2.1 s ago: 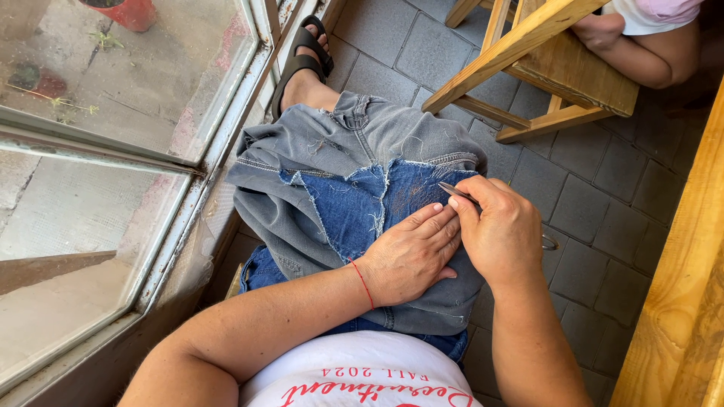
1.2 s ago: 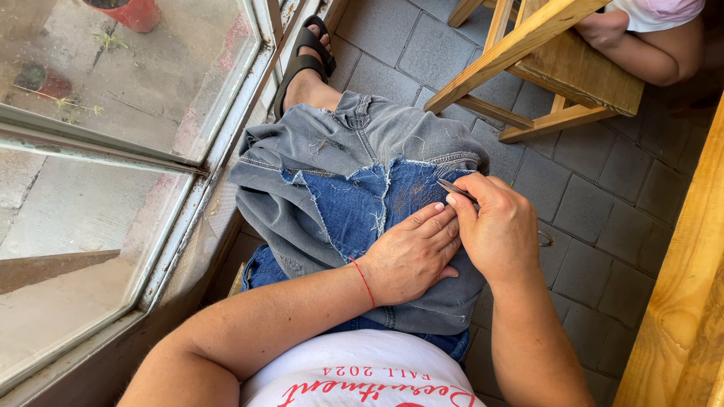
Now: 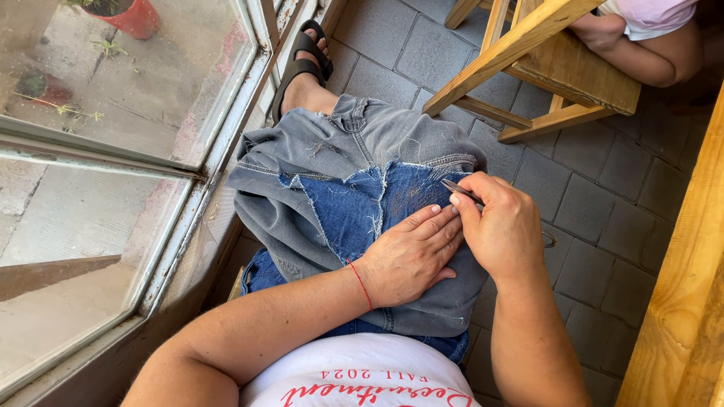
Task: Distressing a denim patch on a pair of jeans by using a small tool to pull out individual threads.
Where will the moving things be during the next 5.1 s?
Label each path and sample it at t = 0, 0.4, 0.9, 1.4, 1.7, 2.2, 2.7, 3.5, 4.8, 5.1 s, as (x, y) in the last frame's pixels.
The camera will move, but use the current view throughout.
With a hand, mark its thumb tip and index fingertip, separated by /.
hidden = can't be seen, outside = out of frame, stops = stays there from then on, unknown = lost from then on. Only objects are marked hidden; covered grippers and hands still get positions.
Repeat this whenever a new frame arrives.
small metal thread snips: (459, 190) (460, 189) (460, 187) (477, 174) (466, 188) (465, 187) (501, 165) (466, 187) stops
right hand: (459, 195)/(459, 194) (460, 194)/(459, 192) (456, 194)/(458, 190) (474, 175)/(474, 175) (460, 190)/(462, 190) (458, 190)/(462, 189) (494, 168)/(490, 171) (461, 189)/(463, 189) (460, 182)/(462, 183) (453, 186)/(460, 185)

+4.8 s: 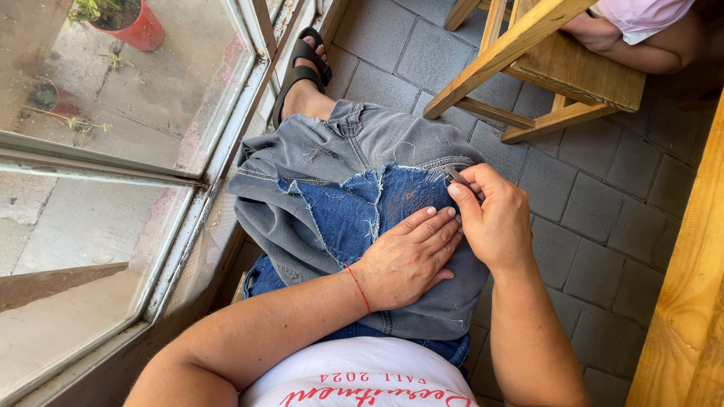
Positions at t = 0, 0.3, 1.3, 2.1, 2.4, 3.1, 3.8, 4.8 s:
small metal thread snips: (462, 181) (460, 186) (470, 190) (464, 189) (467, 187) (463, 191) (461, 189) (486, 170)
right hand: (455, 184)/(458, 185) (449, 188)/(455, 187) (456, 194)/(463, 194) (451, 192)/(459, 194) (455, 189)/(461, 190) (451, 192)/(458, 194) (448, 191)/(457, 192) (472, 166)/(475, 159)

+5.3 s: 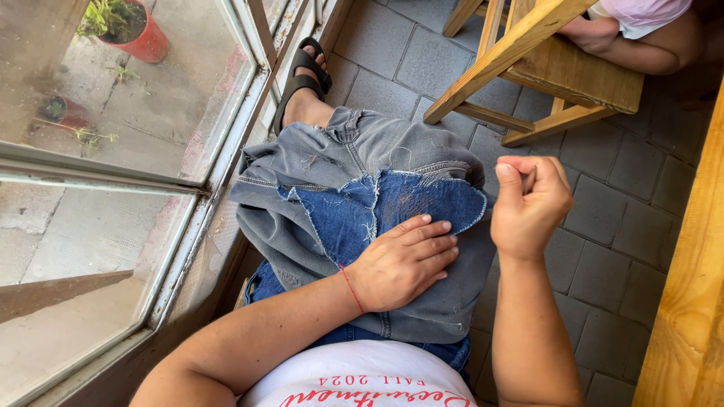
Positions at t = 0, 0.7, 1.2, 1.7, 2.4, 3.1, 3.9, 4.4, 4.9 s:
small metal thread snips: (464, 200) (444, 231) (443, 231) (445, 231) (444, 230) (455, 196) (452, 201) (474, 178) (457, 220)
left hand: (450, 273)/(459, 251) (441, 187)/(429, 190) (440, 186)/(436, 177) (422, 156)/(420, 170) (441, 185)/(431, 183) (446, 269)/(458, 248) (444, 279)/(457, 260) (442, 278)/(459, 261) (381, 157)/(377, 114)
right hand: (501, 162)/(504, 163) (430, 215)/(448, 197) (431, 214)/(445, 197) (432, 214)/(445, 197) (432, 213)/(445, 197) (447, 199)/(454, 197) (444, 201)/(448, 201) (466, 179)/(471, 178) (437, 210)/(455, 200)

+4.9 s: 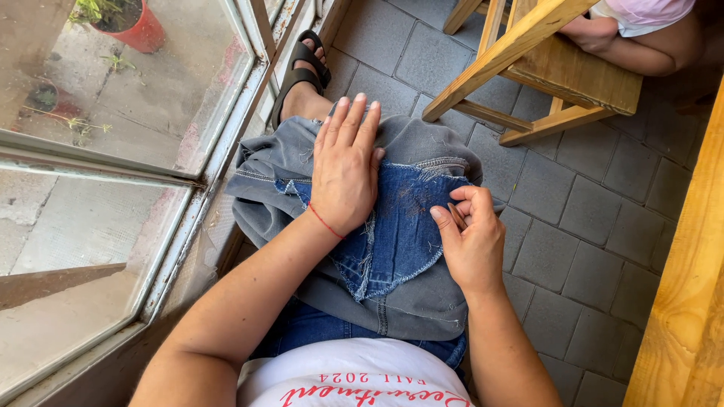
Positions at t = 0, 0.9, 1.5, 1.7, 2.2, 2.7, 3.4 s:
small metal thread snips: (457, 216) (455, 216) (454, 217) (454, 216) (455, 217) (458, 191) (454, 191)
left hand: (382, 150)/(379, 106) (419, 182)/(410, 184) (435, 183)/(436, 172) (444, 179)/(432, 182) (430, 163)/(423, 167) (440, 254)/(450, 235) (433, 253)/(455, 234)
right hand: (437, 206)/(456, 196) (436, 206)/(454, 197) (436, 206)/(454, 196) (436, 207)/(454, 195) (436, 207)/(454, 196) (450, 193)/(452, 185) (448, 191)/(452, 193)

